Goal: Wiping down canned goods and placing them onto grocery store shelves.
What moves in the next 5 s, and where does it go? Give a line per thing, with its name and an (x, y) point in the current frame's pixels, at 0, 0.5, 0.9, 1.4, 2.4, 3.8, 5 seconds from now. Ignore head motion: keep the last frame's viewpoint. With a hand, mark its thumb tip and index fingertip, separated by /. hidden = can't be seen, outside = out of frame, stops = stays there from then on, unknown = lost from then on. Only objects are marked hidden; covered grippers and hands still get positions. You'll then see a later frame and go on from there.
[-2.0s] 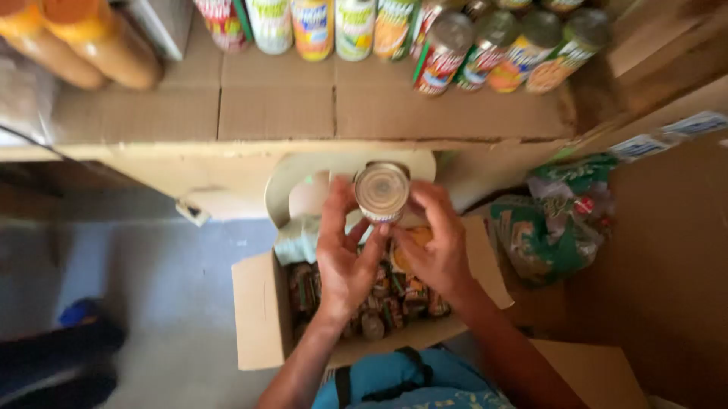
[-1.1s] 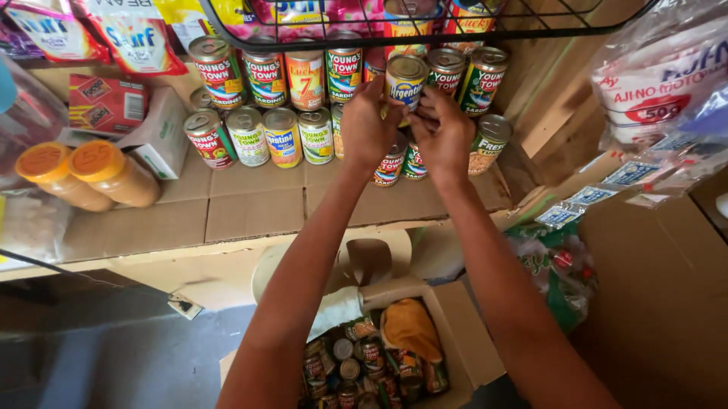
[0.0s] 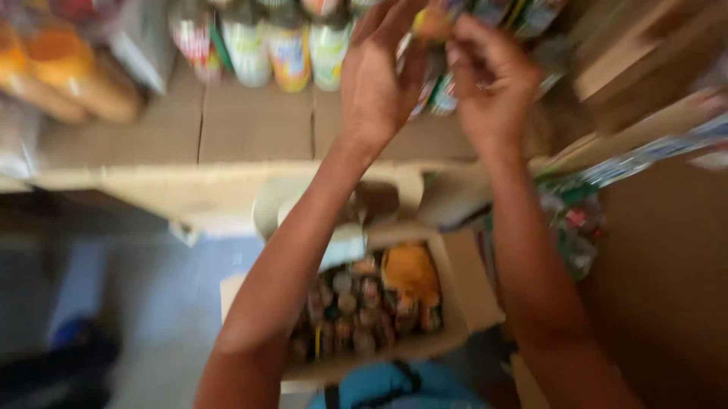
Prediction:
orange cloth: (411, 273) (411, 273) (396, 264) (381, 274) (372, 286) (376, 274) (381, 306)
red Young's Town can: hidden hidden hidden (359, 287) (358, 300) (347, 296) (367, 310)
left hand: (414, 38)/outside (354, 275)/(350, 253) (408, 308)/(392, 301) (374, 300)/(365, 285) (381, 315)/(363, 283) (327, 279)/(351, 271) (360, 285)/(377, 279)
right hand: (455, 48)/(465, 24) (364, 267)/(359, 255) (397, 283)/(392, 267) (385, 286)/(375, 270) (358, 280)/(363, 273) (392, 246)/(376, 239) (386, 308)/(379, 290)

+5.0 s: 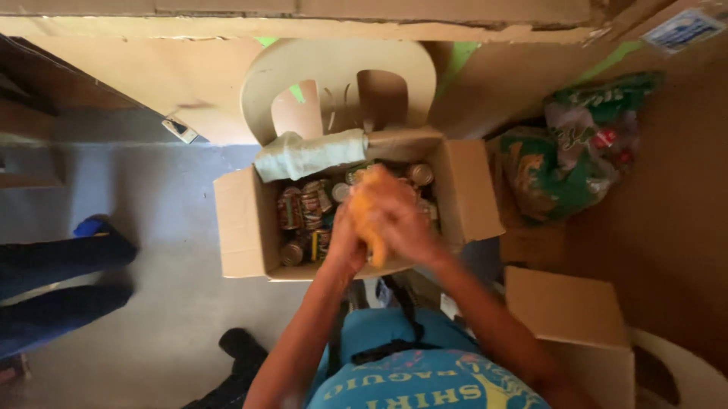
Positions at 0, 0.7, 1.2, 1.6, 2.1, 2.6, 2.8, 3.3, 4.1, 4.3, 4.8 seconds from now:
orange cloth: (370, 210) (391, 206) (391, 206) (391, 206) (391, 206) (391, 206) (391, 206) (391, 202) (362, 195) (333, 191) (359, 187)
red Young's Town can: (357, 216) (344, 188) outside outside outside outside stops
green Young's Town can: hidden hidden hidden hidden hidden hidden hidden hidden (326, 198) (333, 204) (355, 222)
left hand: (350, 190)/(369, 186) (357, 185)/(348, 161) (346, 9)/outside outside outside (339, 90)/(344, 59) (321, 172)/(328, 152) (305, 228)/(306, 224) (339, 208)/(325, 188) (329, 191)/(349, 186) (344, 188)/(360, 192)
right hand: (375, 212)/(369, 193) (381, 181)/(383, 154) (354, 23)/outside outside outside (366, 78)/(358, 62) (350, 167)/(342, 157) (364, 208)/(371, 187) (367, 187)/(363, 164) (330, 198)/(332, 170) (360, 168)/(356, 167)

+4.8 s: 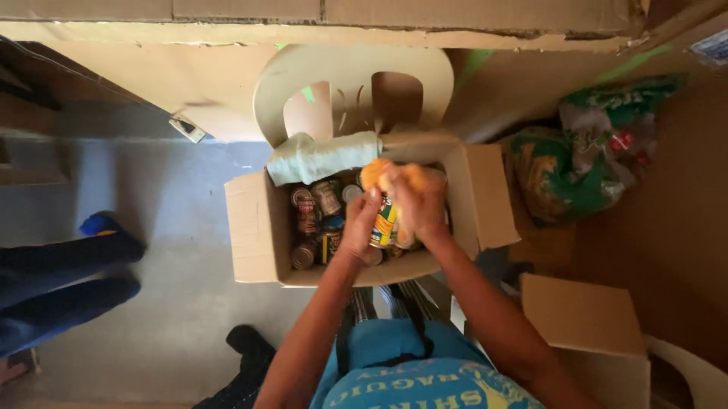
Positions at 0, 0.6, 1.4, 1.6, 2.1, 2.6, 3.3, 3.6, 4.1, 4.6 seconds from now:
orange cloth: (392, 187) (419, 187) (409, 164) (377, 170) (393, 135) (389, 151) (366, 200) (460, 189) (426, 206) (426, 206)
green Young's Town can: (384, 222) (394, 222) (379, 194) (381, 194) (389, 197) (358, 172) (350, 170) (337, 165) outside outside
left hand: (374, 188)/(389, 192) (375, 178)/(401, 192) (352, 163)/(391, 170) (374, 168)/(387, 169) (381, 158)/(398, 163) (325, 153)/(357, 145) (323, 150)/(340, 150) (338, 153)/(303, 131) (347, 8)/outside outside
right hand: (393, 169)/(388, 167) (424, 163)/(415, 168) (440, 139)/(431, 131) (376, 175)/(381, 157) (394, 131)/(398, 116) (385, 146)/(388, 131) (362, 211)/(366, 194) (403, 199)/(407, 154) (356, 21)/outside outside

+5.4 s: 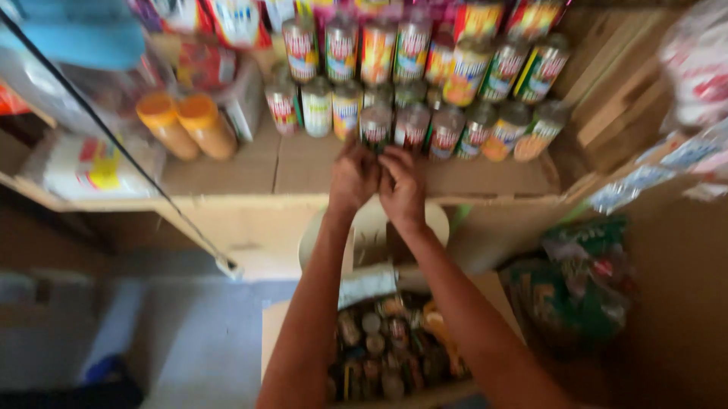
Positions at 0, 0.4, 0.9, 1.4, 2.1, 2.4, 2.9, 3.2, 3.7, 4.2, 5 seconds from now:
orange cloth: (441, 332) (441, 332) (441, 320) (437, 331) (413, 338) (395, 332) (394, 335) (399, 349) (376, 318) (372, 319) (390, 338)
green Young's Town can: hidden hidden hidden (400, 336) (377, 332) (369, 337) (370, 343) (369, 340) hidden hidden (363, 334)
left hand: (374, 162)/(372, 160) (372, 264)/(372, 248) (402, 338)/(386, 320) (401, 350)/(390, 321) (388, 339)/(379, 305) (390, 342)/(375, 306) (382, 342)/(371, 309) (372, 344)/(366, 309) (358, 310)/(370, 296) (353, 310)/(367, 296) (343, 303)/(363, 296)
right hand: (387, 171)/(383, 156) (385, 259)/(378, 254) (439, 345)/(425, 313) (433, 322)/(433, 291) (404, 336)/(395, 321) (395, 330)/(380, 316) (387, 325)/(382, 313) (384, 341)/(391, 325) (365, 324)/(357, 310) (372, 312)/(363, 296) (391, 325)/(376, 310)

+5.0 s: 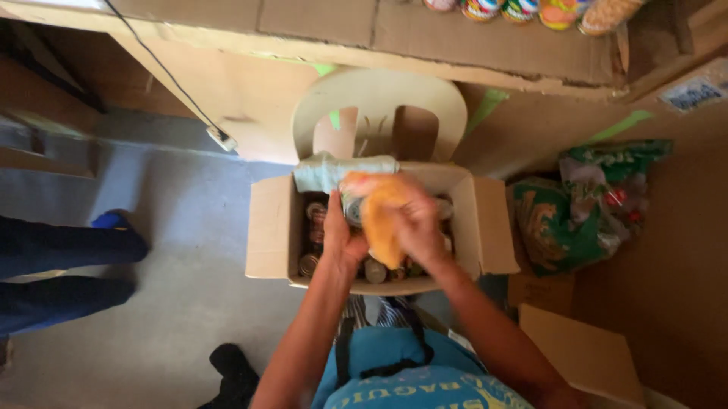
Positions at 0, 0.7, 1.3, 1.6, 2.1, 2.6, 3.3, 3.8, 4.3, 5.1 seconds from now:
orange cloth: (382, 218) (371, 208) (426, 230) (426, 230) (426, 230) (426, 230) (426, 230) (426, 230) (426, 230) (372, 203)
green Young's Town can: (355, 211) (349, 198) (342, 110) (332, 16) outside outside outside stops
left hand: (338, 178)/(360, 173) (332, 182)/(349, 176) (353, 130)/(308, 76) (349, 53)/outside outside outside (338, 16)/outside (343, 235)/(343, 220) (345, 254)/(342, 240) (356, 206)/(373, 201)
right hand: (385, 203)/(370, 185) (373, 213)/(363, 193) (362, 152)/(370, 98) (358, 67)/(369, 6) (379, 1)/outside (375, 14)/outside (365, 51)/(353, 11) (355, 236)/(347, 227) (382, 242)/(378, 231) (379, 216)/(372, 189)

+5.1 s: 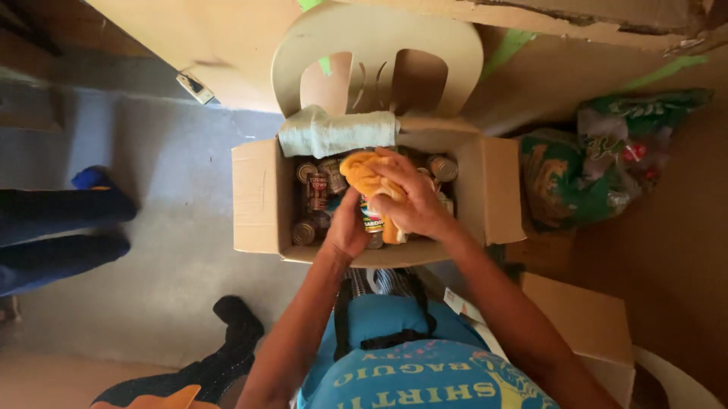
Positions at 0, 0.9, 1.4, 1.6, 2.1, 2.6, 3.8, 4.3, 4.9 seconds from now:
orange cloth: (375, 184) (393, 208) (402, 205) (412, 191) (392, 165) (357, 183) hidden hidden hidden
green Young's Town sardine can: (372, 215) (372, 223) (373, 222) (360, 198) (364, 192) hidden outside outside outside
left hand: (357, 183)/(376, 174) (384, 242)/(380, 149) (384, 240)/(373, 156) (369, 193)/(358, 158) (345, 161)/(376, 156) (327, 156)/(365, 140) (299, 27)/outside outside outside
right hand: (383, 195)/(376, 165) (409, 210)/(390, 193) (409, 208)/(401, 191) (415, 194)/(412, 171) (410, 154)/(408, 122) (354, 198)/(351, 166) (305, 42)/outside outside outside

